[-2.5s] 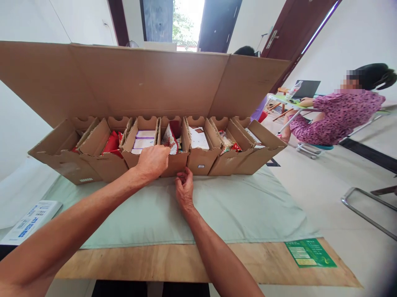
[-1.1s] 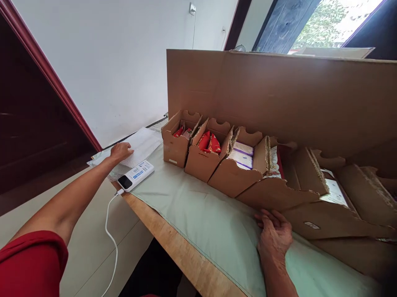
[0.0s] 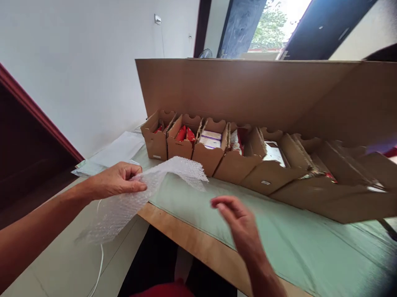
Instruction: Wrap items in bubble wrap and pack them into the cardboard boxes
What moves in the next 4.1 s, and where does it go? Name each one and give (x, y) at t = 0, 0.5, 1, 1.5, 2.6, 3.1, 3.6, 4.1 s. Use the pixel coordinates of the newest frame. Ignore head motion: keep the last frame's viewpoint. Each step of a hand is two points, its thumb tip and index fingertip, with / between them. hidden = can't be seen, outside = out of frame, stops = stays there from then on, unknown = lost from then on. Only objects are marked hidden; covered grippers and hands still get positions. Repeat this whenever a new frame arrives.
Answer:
bubble wrap sheet: (143, 188) (217, 262) (235, 262) (246, 258) (209, 230) (195, 216) (194, 217) (192, 214)
cardboard box with white Super Meal carton: (371, 196) (371, 196) (371, 196) (371, 196) (371, 196) (379, 199) (390, 213) outside
left hand: (148, 186)/(130, 183) (219, 229)/(198, 231) (221, 236)/(202, 231) (230, 215)/(213, 211) (184, 187)/(188, 181) (196, 219)/(204, 204) stops
right hand: (217, 204)/(214, 204) (216, 233)/(209, 222) (234, 236)/(223, 234) (259, 238)/(250, 245) (265, 251)/(264, 230) outside/(394, 195) outside outside

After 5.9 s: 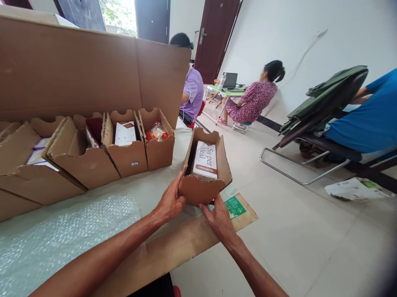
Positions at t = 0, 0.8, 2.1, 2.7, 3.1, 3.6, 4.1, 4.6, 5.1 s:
bubble wrap sheet: (68, 241) (68, 241) (45, 254) (66, 250) (79, 250) (92, 236) (85, 249) (88, 282) (65, 251)
cardboard box with white Super Meal carton: (205, 171) (199, 145) (194, 144) stops
right hand: (203, 202)/(205, 191) (202, 171)/(203, 160) (147, 223)/(142, 208) (151, 232)/(150, 233) (157, 216)/(162, 219) (155, 205)/(159, 197) (153, 224)/(152, 221) outside/(142, 272) (117, 246)/(109, 239)

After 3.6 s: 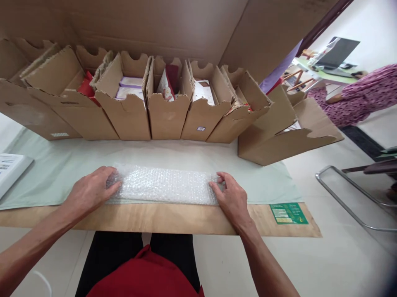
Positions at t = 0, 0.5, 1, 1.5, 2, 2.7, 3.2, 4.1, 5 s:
bubble wrap sheet: (165, 185) (166, 194) (173, 222) (163, 191) (166, 183) (167, 188) (167, 190) (167, 185) (192, 248)
left hand: (118, 181)/(114, 179) (114, 176)/(108, 180) (170, 180)/(178, 173) (156, 220)/(158, 186) (156, 208)/(161, 192) (153, 219)/(163, 214) (155, 202)/(157, 202) (158, 186)/(159, 174) (189, 231)/(182, 189)
right hand: (214, 181)/(217, 174) (217, 199)/(214, 195) (192, 257)/(195, 231) (199, 205)/(183, 194) (184, 209)/(186, 186) (185, 223)/(172, 210) (183, 202)/(181, 196) (175, 201)/(172, 189) (192, 242)/(187, 222)

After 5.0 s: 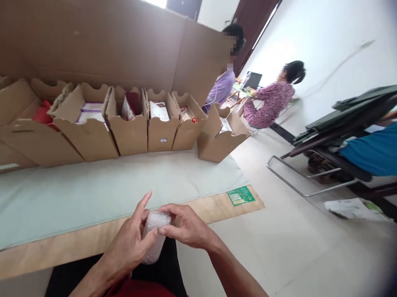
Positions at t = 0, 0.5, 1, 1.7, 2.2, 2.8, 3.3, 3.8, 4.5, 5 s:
bubble wrap sheet: (154, 233) (235, 175) (246, 123) (232, 139) hidden hidden hidden hidden hidden hidden
cardboard box with white Super Meal carton: (221, 135) (221, 135) (224, 134) (224, 133) (226, 134) (226, 134) (226, 134) (227, 139) (229, 162) (217, 173)
left hand: (157, 226)/(150, 192) (196, 168)/(202, 153) (221, 143)/(229, 144) (221, 147)/(229, 148) (207, 156)/(216, 142) (197, 170)/(200, 155) (211, 163)/(207, 144) (213, 171)/(207, 151) (203, 170)/(206, 160) (181, 183)/(173, 166)
right hand: (159, 233)/(155, 219) (244, 174)/(244, 169) (255, 124)/(258, 121) (238, 139)/(237, 142) (260, 138)/(254, 138) (228, 160)/(230, 150) (220, 154)/(220, 145) (220, 162)/(220, 154) (211, 193)/(217, 177) (245, 192)/(250, 180)

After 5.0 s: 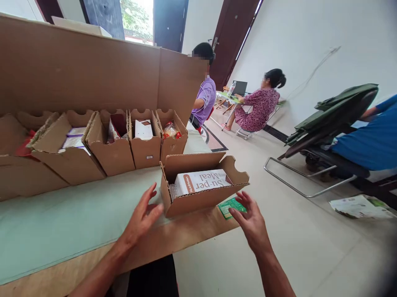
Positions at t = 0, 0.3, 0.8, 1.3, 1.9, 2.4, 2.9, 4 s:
cardboard box with white Super Meal carton: (202, 186) (194, 189) (194, 214) (173, 201) (186, 201) (216, 162) (199, 134) (199, 134)
left hand: (162, 201)/(157, 182) (161, 219)/(155, 193) (146, 244)/(139, 205) (147, 293)/(124, 236) (155, 251)/(151, 215) (205, 198)/(198, 169) (180, 196)/(186, 180) (175, 199)/(182, 193)
right hand: (228, 204)/(234, 190) (201, 206)/(205, 195) (196, 231)/(208, 204) (183, 204)/(183, 187) (192, 225)/(191, 208) (228, 168)/(216, 165) (205, 153)/(210, 146) (191, 145)/(190, 132)

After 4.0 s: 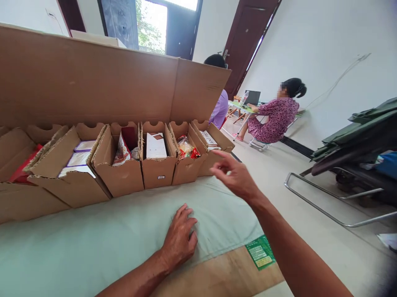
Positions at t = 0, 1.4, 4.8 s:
cardboard box with red and yellow snack bag: (187, 153) (192, 246) (142, 238)
left hand: (189, 234)/(198, 225) outside/(157, 275) unknown
right hand: (212, 169)/(210, 152) (218, 198)/(199, 197) outside

